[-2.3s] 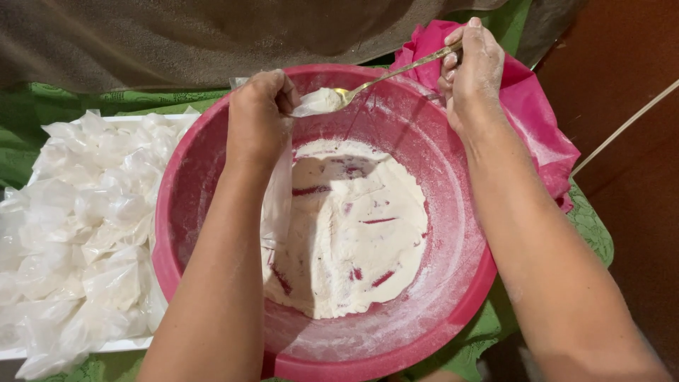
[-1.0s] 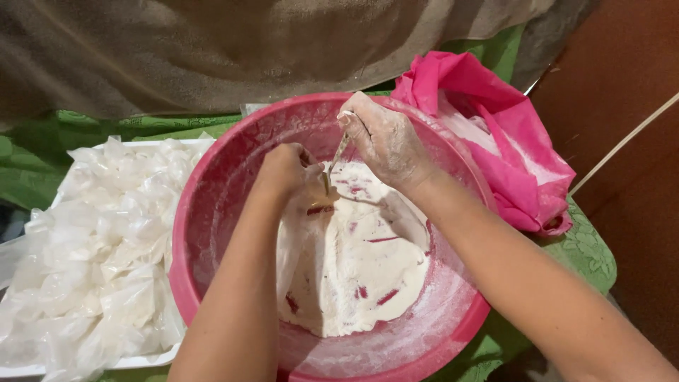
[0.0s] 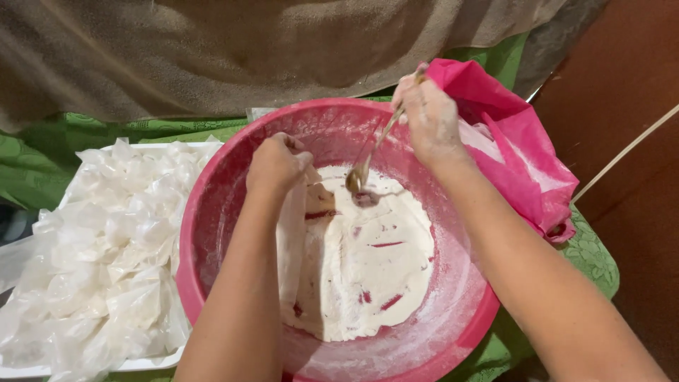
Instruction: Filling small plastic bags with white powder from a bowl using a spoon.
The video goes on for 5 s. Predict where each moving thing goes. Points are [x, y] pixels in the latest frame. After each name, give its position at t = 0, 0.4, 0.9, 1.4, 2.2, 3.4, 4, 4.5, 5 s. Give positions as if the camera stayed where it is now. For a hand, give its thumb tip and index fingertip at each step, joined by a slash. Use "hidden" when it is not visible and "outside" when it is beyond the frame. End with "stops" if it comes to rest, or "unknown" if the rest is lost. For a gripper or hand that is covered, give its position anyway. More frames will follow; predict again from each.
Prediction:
gold metal spoon: [382, 138] [374, 230] stops
small clear plastic bag: [292, 228] [292, 199] [301, 190] [331, 168] [354, 124] [360, 132] [344, 125] [333, 133] [342, 138]
left hand: [306, 157]/[302, 155] [296, 128]/[293, 110] [300, 120]/[296, 99] [332, 118]/[337, 120] [354, 134]/[336, 154] [360, 171]/[357, 185] [321, 162]/[310, 157] [319, 113]/[324, 105] [332, 133]/[334, 121]
right hand: [406, 80]/[395, 111] [360, 146]/[360, 133] [324, 119]/[330, 118] [342, 88]/[344, 95] [386, 66]/[382, 38] [378, 76]/[376, 71] [399, 93]/[381, 89] [343, 172]/[338, 168] [352, 122]/[343, 114]

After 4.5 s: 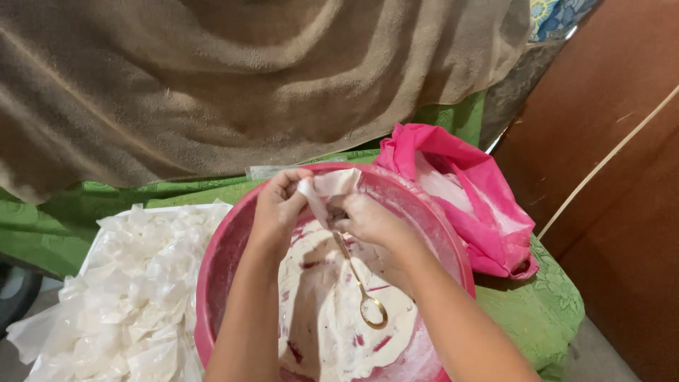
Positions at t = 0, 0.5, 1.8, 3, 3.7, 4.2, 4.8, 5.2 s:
gold metal spoon: [358, 279] [358, 279] [358, 279] [358, 279] [358, 279] [358, 279] [358, 279] [348, 255]
small clear plastic bag: [321, 196] [330, 200] [309, 181] hidden hidden hidden hidden hidden
small clear plastic bag: hidden hidden hidden [450, 187] [327, 230] [333, 248] [313, 218] [305, 229]
left hand: [309, 183]/[313, 174] [321, 198]/[323, 186] [300, 172]/[295, 158] [126, 301]/[114, 293] [322, 205]/[323, 204] [318, 192]/[312, 195] [309, 195]/[306, 197] [300, 185]/[299, 186]
right hand: [332, 228]/[327, 224] [337, 186]/[329, 180] [328, 183]/[329, 174] [474, 189]/[466, 181] [328, 253]/[320, 243] [325, 223]/[329, 202] [337, 225]/[337, 210] [342, 273]/[336, 253]

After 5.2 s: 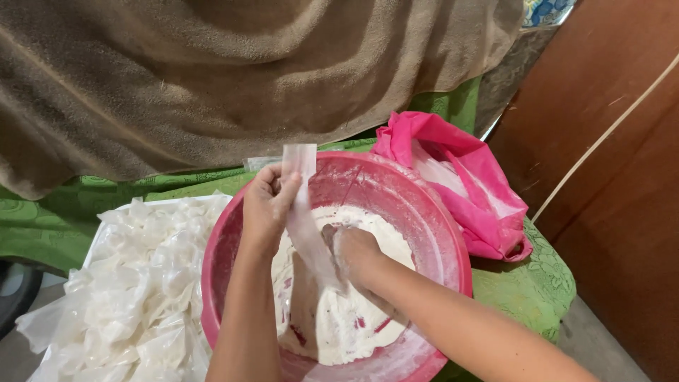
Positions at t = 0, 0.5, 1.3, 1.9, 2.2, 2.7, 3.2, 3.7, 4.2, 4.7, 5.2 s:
gold metal spoon: [354, 243] [329, 212] [337, 192] [383, 157] [380, 159] [378, 167] [362, 178] [352, 205] [343, 220] [332, 239] [332, 239]
small clear plastic bag: [303, 218] [286, 216] [285, 215] [296, 203] [294, 203] [308, 213] [303, 241] [308, 212] [324, 208] [332, 200] [329, 207]
left hand: [298, 174]/[297, 175] [265, 161]/[279, 175] [282, 174]/[287, 211] [294, 181]/[292, 211] [291, 181]/[297, 210] [311, 191]/[315, 219] [327, 227]/[319, 218] [329, 191]/[315, 174] [340, 202]/[330, 185] [325, 183]/[326, 183] [327, 176]/[325, 175]
right hand: [341, 261]/[334, 242] [344, 183]/[343, 191] [369, 170]/[353, 174] [422, 136]/[403, 146] [423, 136]/[403, 146] [412, 137]/[392, 150] [394, 154]/[369, 163] [379, 158]/[375, 164] [337, 188]/[335, 172] [339, 185]/[340, 168] [323, 218]/[330, 198]

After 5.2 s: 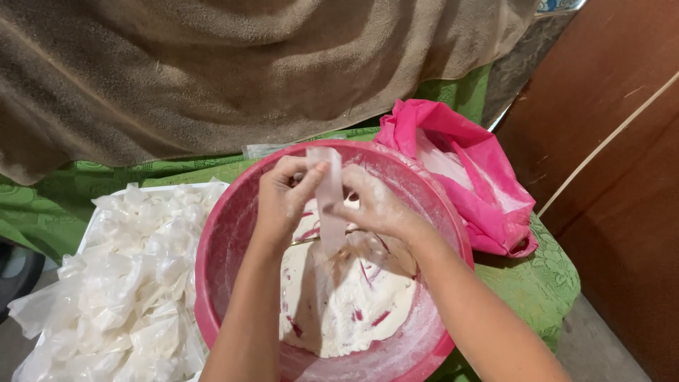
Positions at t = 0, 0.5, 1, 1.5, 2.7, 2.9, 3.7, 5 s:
small clear plastic bag: [330, 199] [353, 173] [331, 170] [330, 198] [333, 196] [280, 156] hidden hidden
small clear plastic bag: hidden hidden hidden hidden hidden hidden [448, 176] [290, 189]
left hand: [329, 167]/[327, 166] [346, 199]/[343, 213] [308, 188]/[306, 182] [327, 173]/[339, 171] [329, 180]/[328, 193] [283, 151]/[292, 171] [144, 251]/[143, 276] [284, 167]/[288, 169]
right hand: [324, 211]/[331, 189] [362, 160]/[362, 166] [377, 149]/[360, 149] [340, 189]/[332, 183] [338, 185]/[338, 178] [402, 136]/[407, 136] [446, 192]/[454, 179] [313, 250]/[305, 230]

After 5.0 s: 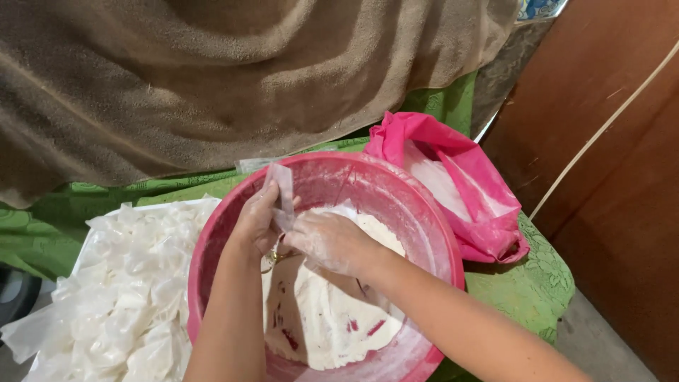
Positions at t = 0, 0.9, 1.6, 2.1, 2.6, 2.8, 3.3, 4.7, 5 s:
gold metal spoon: [284, 256] [284, 256] [305, 249] [300, 238] [305, 216] [340, 192] [383, 230] [330, 207] [316, 204]
small clear plastic bag: [281, 202] [297, 211] [275, 214] [270, 212] [265, 207] [268, 207] [267, 196] stops
left hand: [275, 180]/[279, 182] [287, 221]/[296, 218] [277, 176]/[280, 177] [264, 163]/[269, 189] [252, 157]/[256, 191] [259, 158]/[262, 189] [253, 144]/[258, 180] stops
right hand: [306, 261]/[296, 242] [337, 171]/[332, 162] [332, 245]/[331, 238] [332, 240]/[331, 237] [325, 196]/[320, 196] [356, 168]/[349, 178] [387, 179]/[392, 189] [360, 167]/[352, 179] [345, 181]/[331, 187]

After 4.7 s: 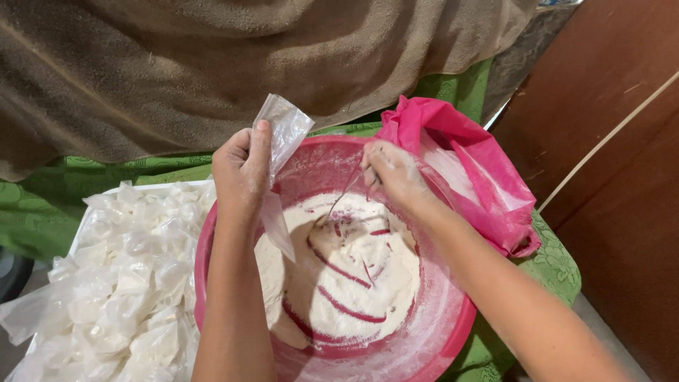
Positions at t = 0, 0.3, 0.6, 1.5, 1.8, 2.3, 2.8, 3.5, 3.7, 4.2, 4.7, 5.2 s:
gold metal spoon: [345, 192] [329, 189] [319, 194] [378, 144] [377, 147] [372, 154] [353, 161] [385, 131] [357, 191] [335, 239] stops
small clear plastic bag: [275, 176] [275, 177] [273, 192] [274, 217] [273, 214] [282, 218] [291, 225] [291, 218] [290, 199] [303, 168] [327, 139] [318, 151]
left hand: [262, 122]/[266, 161] [261, 125]/[265, 163] [269, 141]/[275, 163] [278, 169]/[282, 202] [274, 166]/[280, 196] [290, 168]/[299, 193] [290, 165]/[301, 177] [285, 158]/[290, 163] [269, 145]/[272, 149] [275, 133]/[285, 135] [340, 196]/[346, 195] [333, 200]/[333, 206]
right hand: [373, 151]/[365, 164] [357, 166]/[341, 172] [365, 159]/[344, 162] [453, 112]/[427, 121] [453, 112]/[427, 123] [441, 113]/[417, 125] [405, 127]/[373, 142] [470, 111]/[437, 117] [388, 151]/[374, 153] [324, 185]/[322, 163] [330, 181]/[341, 172] [334, 188]/[318, 176]

